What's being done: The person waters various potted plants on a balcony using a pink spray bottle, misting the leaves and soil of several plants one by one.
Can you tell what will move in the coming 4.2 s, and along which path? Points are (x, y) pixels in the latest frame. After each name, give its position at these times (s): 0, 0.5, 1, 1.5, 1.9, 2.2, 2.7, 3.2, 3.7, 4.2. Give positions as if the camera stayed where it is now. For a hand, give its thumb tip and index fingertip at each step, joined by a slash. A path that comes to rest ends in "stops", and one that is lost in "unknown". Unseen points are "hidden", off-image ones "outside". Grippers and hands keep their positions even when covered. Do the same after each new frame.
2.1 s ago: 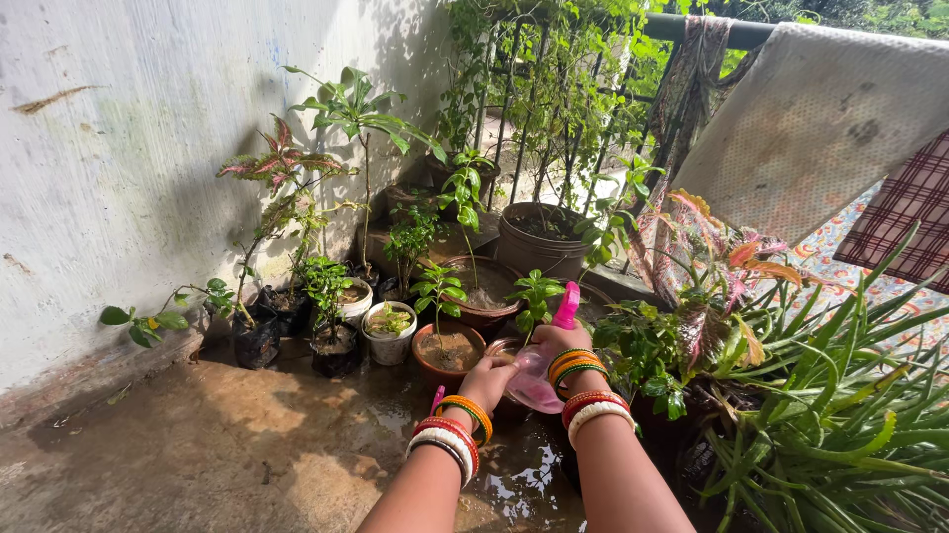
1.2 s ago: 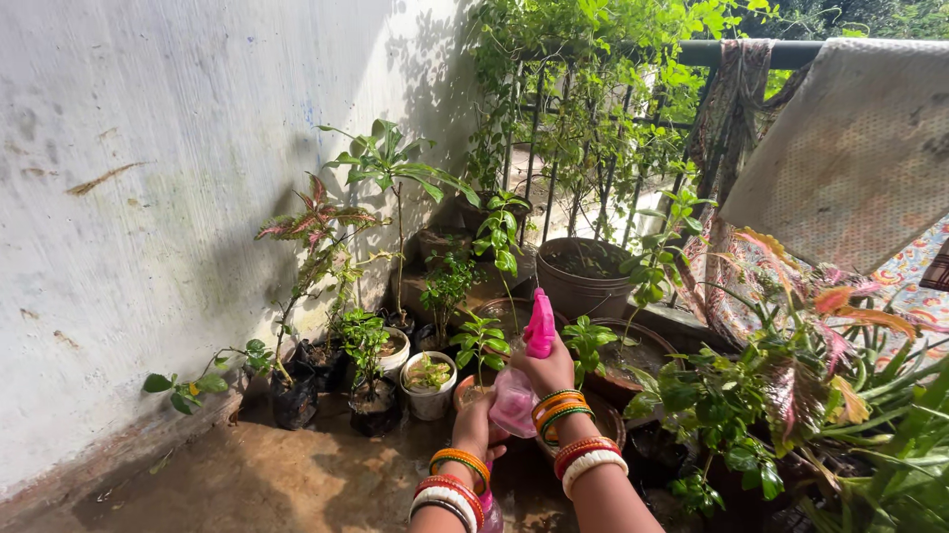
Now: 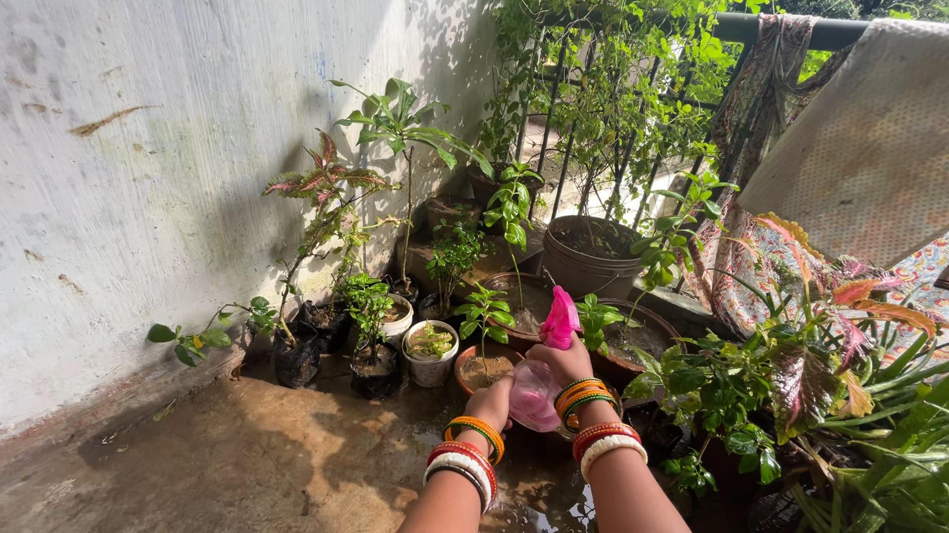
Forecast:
pink spray bottle: (544, 370) (551, 378) (553, 380) (557, 383) (558, 385) (559, 385) (562, 387) (587, 384) (641, 390) (647, 378)
left hand: (511, 373)/(510, 404) (517, 381)/(516, 414) (521, 378)/(512, 409) (523, 381)/(514, 412) (523, 384)/(509, 411) (523, 385)/(510, 411) (527, 388)/(515, 418) (557, 393)/(552, 413) (609, 446)/(580, 401) (618, 410)/(617, 415)
right hand: (532, 353)/(541, 334) (539, 357)/(545, 348) (542, 358)/(551, 347) (548, 362)/(552, 359) (547, 365)/(551, 359) (547, 366)/(552, 358) (552, 367)/(557, 352) (576, 357)/(583, 344) (638, 361)/(657, 349) (642, 358)/(662, 349)

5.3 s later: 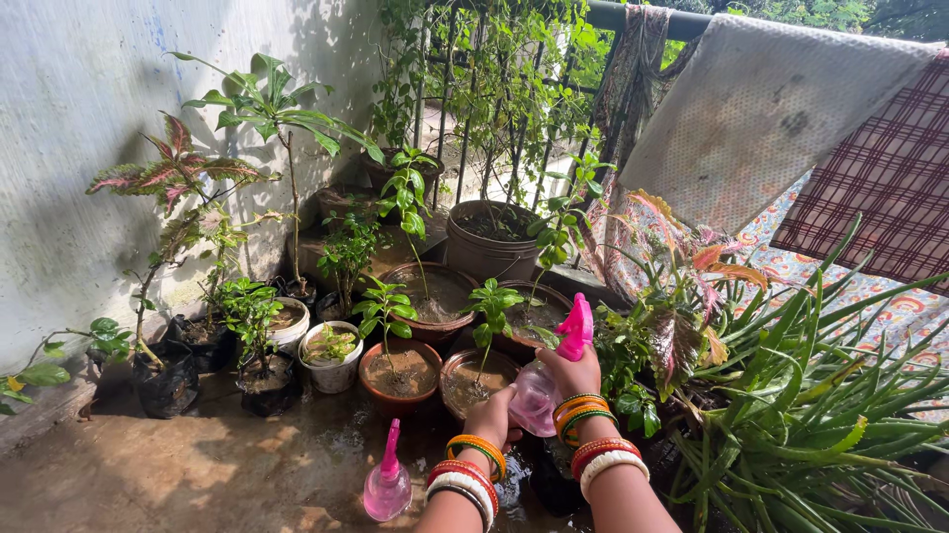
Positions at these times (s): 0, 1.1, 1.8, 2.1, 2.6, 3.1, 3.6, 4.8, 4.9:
pink spray bottle: (549, 375) (510, 395) (501, 395) (504, 397) (476, 369) (437, 364) (442, 367) (432, 354) (424, 348)
left hand: (512, 384)/(519, 413) (484, 391)/(494, 427) (475, 395)/(488, 429) (478, 395)/(487, 427) (454, 362)/(469, 366) (418, 359)/(427, 368) (418, 363)/(426, 371) (407, 348)/(402, 364) (400, 342)/(395, 353)
right hand: (541, 351)/(560, 344) (496, 371)/(509, 360) (486, 371)/(495, 363) (488, 371)/(497, 363) (455, 350)/(472, 345) (417, 345)/(429, 330) (422, 348)/(437, 335) (417, 350)/(439, 308) (414, 361)/(424, 321)

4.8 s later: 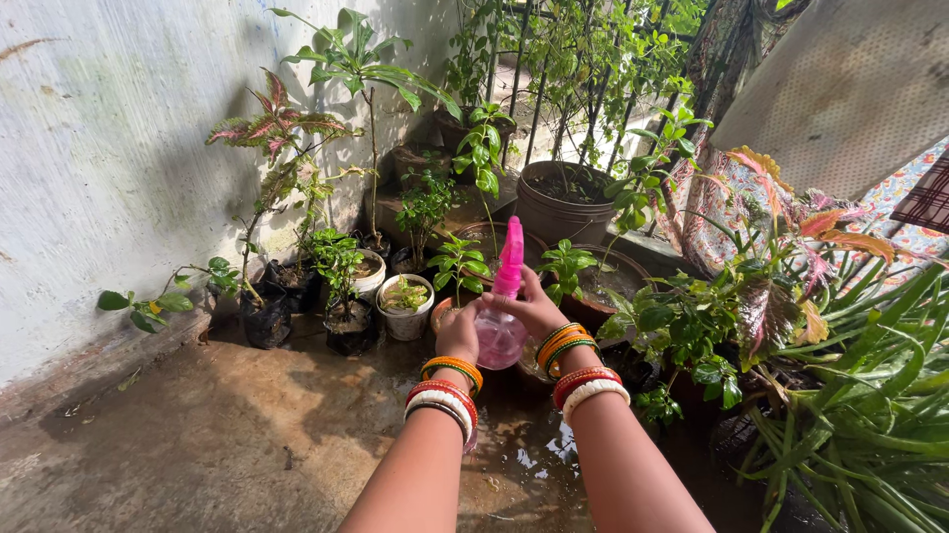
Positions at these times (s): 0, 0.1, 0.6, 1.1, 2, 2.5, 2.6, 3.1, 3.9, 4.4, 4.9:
pink spray bottle: (501, 306) (495, 300) (476, 294) (430, 303) (425, 324) (425, 328) (425, 325) (429, 326) (431, 327) (433, 329) (413, 336)
left hand: (478, 298)/(471, 314) (471, 292)/(465, 303) (465, 276)/(447, 282) (465, 288)/(445, 237) (445, 297)/(434, 274) (443, 299)/(424, 279) (444, 296)/(421, 284) (444, 302)/(424, 283) (449, 304)/(426, 282) (454, 304)/(428, 277) (427, 288)/(396, 288)
right hand: (488, 300)/(510, 263) (486, 310)/(495, 274) (464, 334)/(470, 278) (426, 344)/(418, 292) (421, 359)/(421, 313) (419, 362)/(420, 317) (417, 359)/(417, 314) (421, 361)/(425, 318) (423, 362)/(423, 320) (424, 362)/(422, 320) (406, 375)/(403, 315)

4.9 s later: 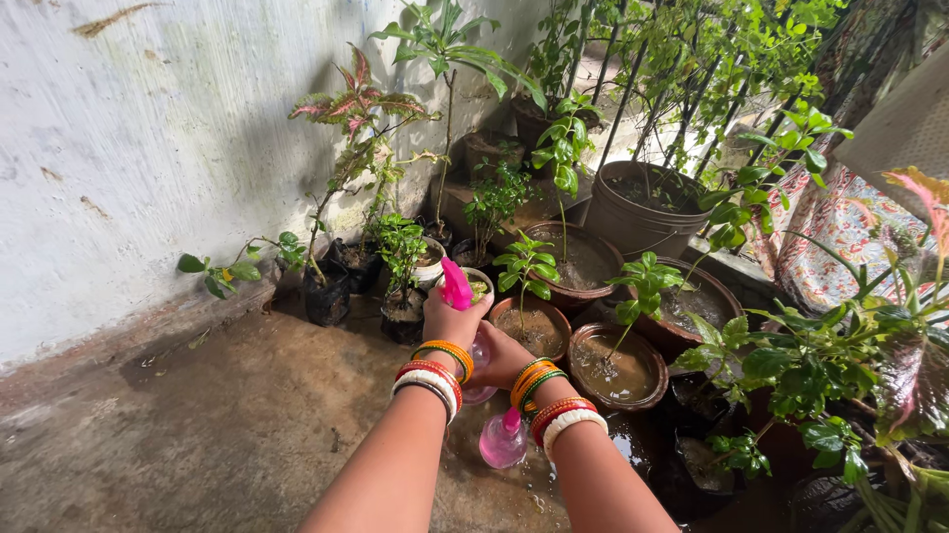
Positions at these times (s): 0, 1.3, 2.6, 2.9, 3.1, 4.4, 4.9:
pink spray bottle: (469, 345) (454, 346) (491, 362) (494, 361) (494, 359) (486, 332) (495, 376)
left hand: (490, 296)/(456, 290) (468, 303)/(443, 299) (519, 339)/(507, 301) (518, 336)/(502, 309) (517, 337)/(502, 313) (503, 347)/(479, 322) (508, 392)/(501, 378)
right hand: (458, 387)/(460, 320) (448, 391)/(453, 324) (485, 403)/(476, 354) (484, 401)/(476, 344) (484, 402)/(481, 341) (519, 341)/(515, 288) (472, 342)/(484, 319)

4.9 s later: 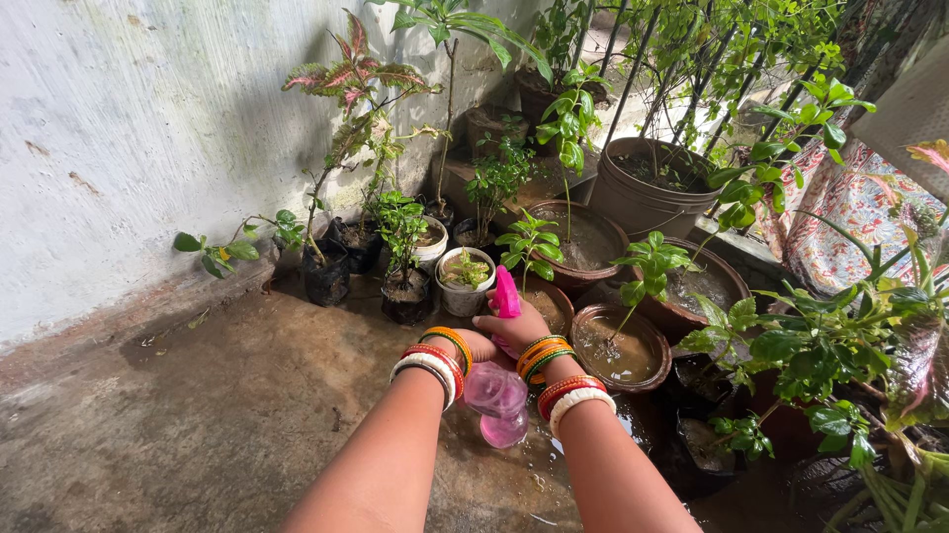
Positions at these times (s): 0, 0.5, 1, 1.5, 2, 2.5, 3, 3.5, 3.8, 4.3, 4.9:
pink spray bottle: (498, 355) (510, 366) (509, 364) (511, 363) (536, 353) (539, 358) (542, 318) (539, 299) (539, 301) stops
left hand: (510, 372)/(504, 357) (520, 379)/(518, 367) (519, 376)/(518, 364) (519, 369)/(520, 359) (529, 360)/(518, 358) (538, 365)/(534, 362) (545, 316)/(543, 305) (551, 312)/(531, 278) (552, 313)/(536, 286) (546, 315)/(532, 289) (545, 319)/(533, 287)
right hand: (475, 322)/(488, 298) (492, 327)/(498, 325) (495, 326)/(506, 326) (494, 327)/(501, 326) (525, 312)/(531, 309) (524, 314)/(535, 302) (524, 287)/(547, 254) (519, 279)/(544, 254) (518, 281)/(542, 252) stops

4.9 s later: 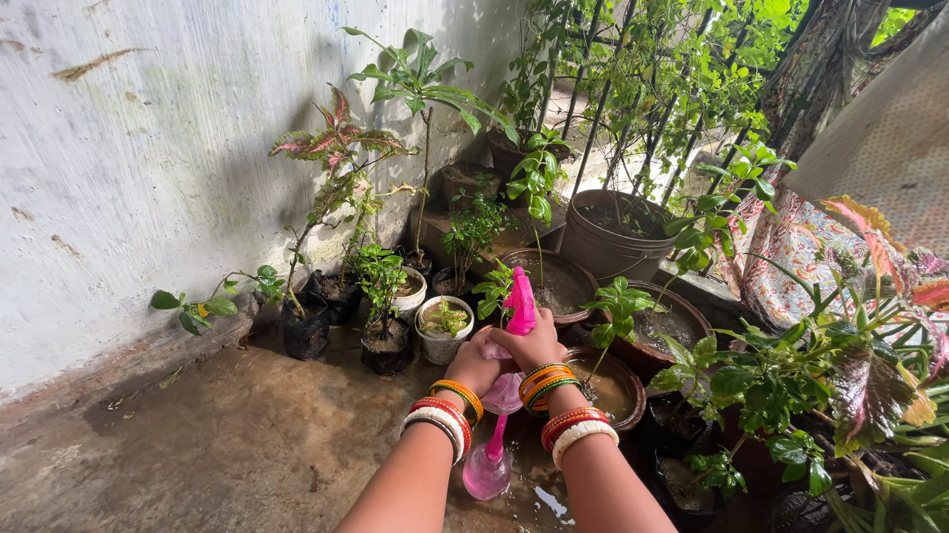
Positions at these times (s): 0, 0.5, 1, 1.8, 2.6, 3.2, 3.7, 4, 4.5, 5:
pink spray bottle: (510, 352) (524, 347) (546, 350) (541, 353) (543, 346) (542, 356) (540, 357) (543, 363) (585, 383) (590, 391)
left hand: (519, 364)/(506, 334) (531, 356)/(512, 334) (552, 363)/(527, 334) (534, 363)/(521, 337) (544, 358)/(531, 324) (541, 367)/(535, 362) (539, 369)/(534, 358) (541, 371)/(540, 371) (579, 383)/(566, 403) (590, 385)/(583, 406)
right hand: (492, 335)/(513, 306) (509, 328)/(527, 306) (530, 331)/(553, 310) (525, 328)/(548, 308) (525, 333)/(552, 292) (525, 348)/(556, 305) (524, 354)/(550, 313) (527, 352)/(551, 333) (573, 358)/(596, 356) (577, 362)/(600, 362)

